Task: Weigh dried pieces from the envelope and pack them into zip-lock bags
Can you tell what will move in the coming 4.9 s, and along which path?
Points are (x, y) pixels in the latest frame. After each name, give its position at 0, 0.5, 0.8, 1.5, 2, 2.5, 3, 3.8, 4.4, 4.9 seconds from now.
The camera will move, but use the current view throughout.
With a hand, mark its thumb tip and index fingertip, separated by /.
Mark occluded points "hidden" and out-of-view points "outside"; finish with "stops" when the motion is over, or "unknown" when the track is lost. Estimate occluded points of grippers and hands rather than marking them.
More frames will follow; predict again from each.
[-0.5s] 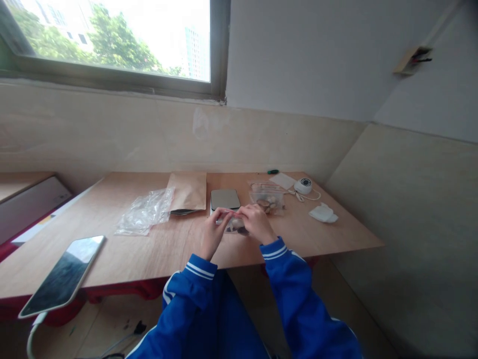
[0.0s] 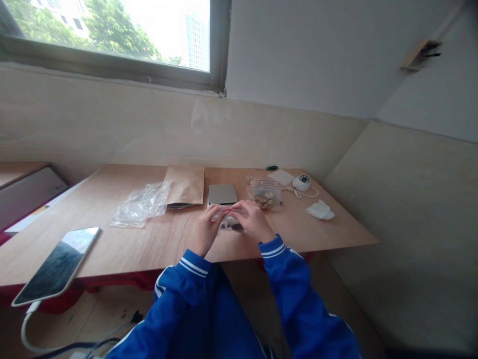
zip-lock bag with pale and dark dried pieces: (229, 220) (229, 221) (231, 223) (229, 219) (267, 216) (271, 206) (266, 205) stops
dark curled dried piece: (211, 226) (211, 226) (211, 226) (211, 226) (211, 226) (211, 226) (206, 223) (222, 190) stops
left hand: (227, 211)/(231, 209) (224, 210)/(227, 209) (222, 210)/(225, 210) (219, 206)/(221, 207) (205, 209)/(214, 217) (191, 218)/(194, 218) (187, 221)/(192, 221) (173, 203)/(178, 195) (181, 183)/(182, 183) (192, 199)/(195, 200)
right hand: (231, 211)/(232, 211) (232, 208)/(229, 211) (236, 213)/(231, 219) (243, 212)/(238, 214) (274, 200)/(273, 199) (253, 213)/(257, 202) (209, 223)/(206, 223) (218, 231)/(207, 229) (193, 215)/(189, 212) unknown

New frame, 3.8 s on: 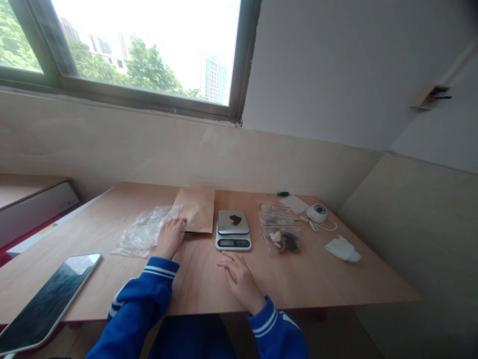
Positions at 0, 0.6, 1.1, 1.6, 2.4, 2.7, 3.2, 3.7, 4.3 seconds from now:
brown kraft paper envelope: (195, 210) (198, 214) (201, 218) (200, 215) (198, 212) stops
brown dried peel pieces: hidden hidden hidden hidden (235, 230) (229, 221) stops
left hand: (182, 230)/(187, 221) (194, 211)/(194, 210) (204, 231)/(206, 230) (200, 224)/(201, 224) (191, 214)/(193, 212) (190, 214)/(191, 213) (195, 227)/(197, 223) (195, 228)/(196, 223) (192, 225)/(193, 222)
right hand: (229, 270)/(217, 266) (202, 246)/(198, 242) unknown

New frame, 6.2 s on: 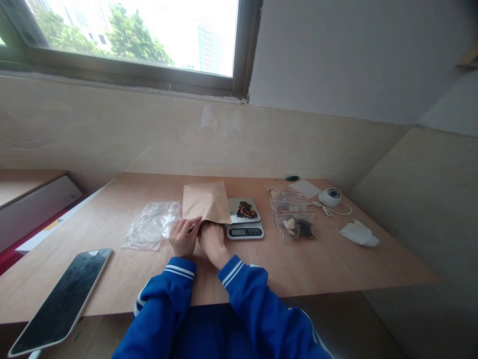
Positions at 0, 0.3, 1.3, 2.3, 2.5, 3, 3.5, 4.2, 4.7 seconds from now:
left hand: (200, 222)/(201, 219) (202, 223)/(203, 220) (198, 221)/(199, 218) (196, 219)/(196, 216) (196, 219)/(196, 216) (197, 221)/(198, 217) (194, 219)/(194, 215) (188, 217)/(188, 214) (187, 216)/(186, 214)

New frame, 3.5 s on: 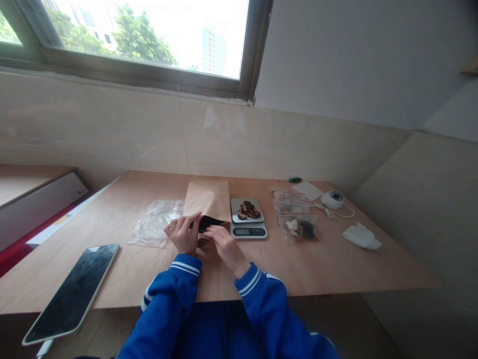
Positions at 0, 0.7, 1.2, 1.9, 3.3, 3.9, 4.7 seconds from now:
right hand: (213, 236)/(201, 234) (231, 201)/(228, 201) (202, 248)/(195, 240) (253, 211)/(252, 210) unknown

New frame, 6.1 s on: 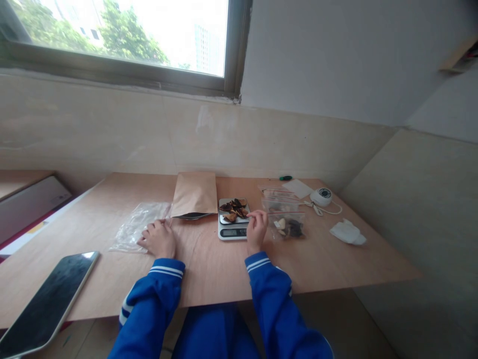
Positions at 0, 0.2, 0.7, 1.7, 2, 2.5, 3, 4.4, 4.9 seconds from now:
clear zip-lock bag: (147, 220) (150, 214) (196, 211) (214, 221) (214, 223) (212, 222) (213, 224) (207, 224) (209, 224)
brown dried peel pieces: (234, 209) (234, 209) (234, 209) (233, 208) (235, 207) (215, 228) stops
left hand: (166, 222)/(163, 224) (155, 220)/(154, 220) (195, 230)/(194, 226) (208, 226)/(210, 228) (208, 226)/(209, 228) (207, 226)/(209, 228) (205, 227)/(208, 229) (203, 227)/(207, 230) (199, 226)/(204, 230)
right hand: (255, 217)/(247, 218) (253, 218)/(245, 219) (206, 226)/(200, 227) (233, 216)/(232, 208) (236, 208)/(235, 202) (222, 207)/(220, 203) (229, 211)/(226, 205) (210, 209)/(208, 211) (228, 202)/(224, 200)

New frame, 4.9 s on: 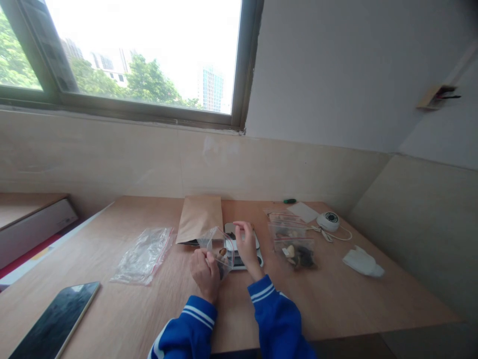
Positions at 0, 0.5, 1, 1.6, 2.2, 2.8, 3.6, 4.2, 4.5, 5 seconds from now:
clear zip-lock bag: (217, 251) (218, 250) (216, 251) (216, 252) (213, 253) (227, 250) (239, 268) (242, 270) stops
brown dried peel pieces: (223, 259) (223, 260) (221, 260) (221, 258) (219, 259) (232, 257) (240, 275) (243, 277) stops
left hand: (207, 253)/(212, 258) (208, 253)/(211, 258) (207, 252)/(211, 258) (205, 252)/(208, 257) (197, 253)/(202, 255) (209, 256)/(213, 255) (220, 252)/(218, 254) (221, 253)/(220, 255) (223, 254)/(222, 257) (228, 256)/(226, 257)
right hand: (235, 227)/(232, 225) (234, 235)/(233, 230) (247, 227)/(241, 225) (233, 233)/(228, 226) (229, 230)/(228, 227) (243, 247)/(240, 236) (259, 260)/(256, 258) (268, 260)/(260, 257) (271, 260)/(262, 260) (264, 261)/(261, 259)

